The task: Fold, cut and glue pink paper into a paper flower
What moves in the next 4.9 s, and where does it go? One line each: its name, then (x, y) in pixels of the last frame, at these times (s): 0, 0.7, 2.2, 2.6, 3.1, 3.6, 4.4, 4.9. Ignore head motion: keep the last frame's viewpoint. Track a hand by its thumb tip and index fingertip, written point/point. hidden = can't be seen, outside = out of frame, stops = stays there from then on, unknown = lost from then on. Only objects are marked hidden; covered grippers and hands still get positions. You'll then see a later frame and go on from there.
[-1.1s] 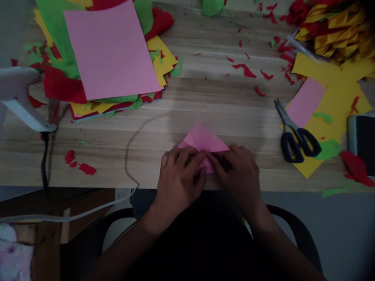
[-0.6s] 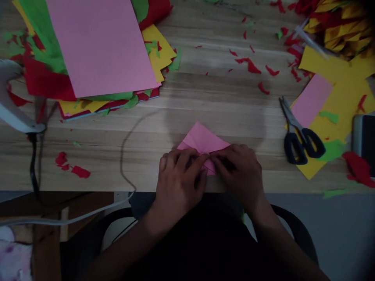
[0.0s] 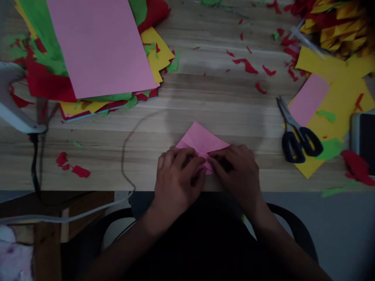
left hand: (202, 167)/(204, 162) (201, 168)/(205, 159) (200, 168)/(211, 158) stops
right hand: (209, 158)/(210, 156) (217, 163)/(208, 159) (220, 160)/(212, 157) (220, 162)/(217, 159) (220, 162)/(211, 160) (223, 161)/(216, 158) (218, 167)/(213, 161) (217, 168)/(212, 162)

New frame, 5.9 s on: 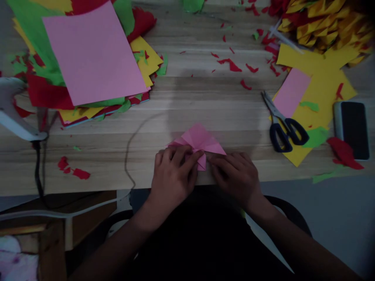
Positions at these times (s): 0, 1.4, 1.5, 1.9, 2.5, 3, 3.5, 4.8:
folded pink paper flower: (199, 144) (202, 149) (201, 148) (201, 147) (199, 148) (200, 151) (206, 167) (206, 167)
white hot glue gun: (7, 105) (7, 105) (7, 105) (7, 105) (7, 105) (7, 105) (7, 105) (330, 179)
left hand: (194, 164)/(201, 153) (190, 153)/(191, 152) (190, 154)/(192, 153) (185, 161)/(190, 156) (185, 161)/(189, 158) (184, 163)/(188, 157) (230, 229)/(244, 229) unknown
right hand: (213, 163)/(209, 161) (202, 161)/(197, 156) (202, 161)/(197, 155) (202, 162)/(198, 157) (202, 163)/(194, 155) (211, 158)/(206, 147) (147, 152)/(150, 154) (298, 193)/(264, 169)

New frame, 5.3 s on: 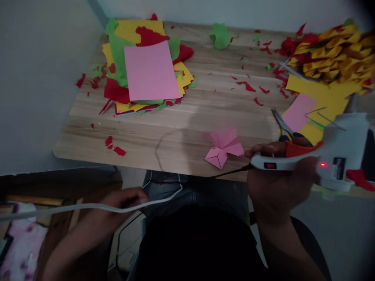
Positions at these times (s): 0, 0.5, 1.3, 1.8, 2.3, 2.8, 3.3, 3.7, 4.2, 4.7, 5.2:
white hot glue gun: (335, 152) (285, 149) (272, 159) (253, 163) (246, 161) (245, 158) stops
white power cord: (97, 206) (94, 231) (113, 234) (125, 201) stops
left hand: (148, 203)/(146, 209) (173, 222)/(179, 225) (174, 167)/(175, 163) (217, 157)/(212, 144) (216, 156)/(211, 143) (217, 156)/(212, 143) (211, 154)/(212, 143) stops
right hand: (314, 155)/(297, 142) (242, 157)/(251, 141) (259, 165)/(248, 168) (242, 169)/(243, 176) (236, 168)/(241, 181) (235, 165)/(240, 177) (235, 165)/(243, 179) (235, 164)/(244, 179) (235, 162)/(236, 167) (236, 162)/(237, 172) (236, 162)/(236, 169)

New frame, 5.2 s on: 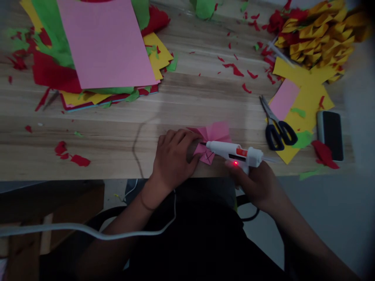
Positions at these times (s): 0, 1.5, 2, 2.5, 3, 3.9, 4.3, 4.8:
white hot glue gun: (236, 154) (237, 154) (239, 154) (253, 153) (252, 151) (251, 155) (256, 165) (249, 163)
left hand: (202, 153)/(200, 140) (201, 153)/(199, 140) (200, 153)/(199, 140) (200, 152)/(199, 141) (199, 152)/(200, 144) (200, 154)/(199, 145) (206, 160)/(201, 161) (204, 164)/(209, 157)
right hand: (227, 161)/(226, 166) (227, 162)/(232, 174) (229, 162)/(225, 163) (244, 159)/(237, 168) (243, 158)/(239, 167) (241, 162)/(236, 170) (243, 173)/(243, 178) (237, 171)/(237, 173)

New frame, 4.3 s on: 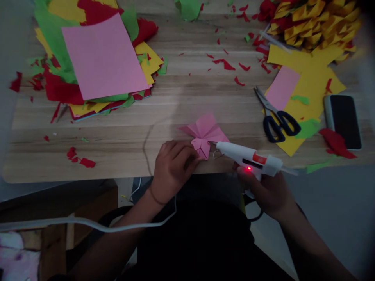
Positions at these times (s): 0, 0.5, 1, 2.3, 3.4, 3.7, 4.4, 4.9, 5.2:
white hot glue gun: (250, 159) (242, 157) (240, 156) (241, 157) (241, 155) (241, 156) (261, 166) (246, 142) (238, 138)
left hand: (199, 157)/(195, 158) (198, 162)/(203, 154) stops
right hand: (236, 168)/(239, 173) (230, 166)/(233, 168) (228, 163)/(231, 165) (231, 164)/(240, 178) (231, 163)/(232, 165) (231, 163)/(231, 167) (246, 171)/(242, 179) (225, 150)/(220, 147) (221, 148)/(214, 144)

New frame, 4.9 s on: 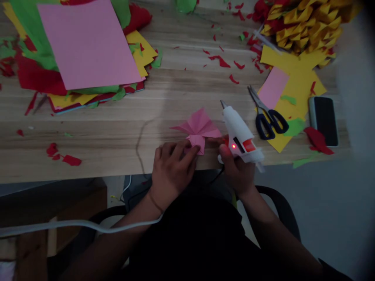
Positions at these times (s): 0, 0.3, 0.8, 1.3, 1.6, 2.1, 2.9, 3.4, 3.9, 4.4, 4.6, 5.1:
folded pink paper flower: (197, 132) (196, 132) (195, 132) (192, 132) (193, 131) (193, 126) stops
white hot glue gun: (240, 138) (232, 134) (217, 137) (249, 143) (222, 145) (242, 153) (222, 140) (221, 138) (223, 139) (225, 140) (225, 140) (221, 139)
left hand: (194, 157)/(198, 148) (193, 157)/(198, 148) (195, 157)/(198, 148) (189, 150)/(183, 144) (191, 147)/(185, 140) (184, 141)/(182, 138) (183, 140)/(181, 140) (184, 140)/(184, 140) stops
right hand: (220, 146)/(215, 143) (216, 144)/(209, 140) (204, 148)/(205, 139) (226, 151)/(220, 148) (208, 154)/(202, 149) (223, 160)/(217, 158) (214, 148)/(215, 150) (214, 146)/(220, 159) (214, 147)/(225, 164) (215, 148)/(215, 152) (216, 148)/(218, 157) (213, 146)/(221, 159)

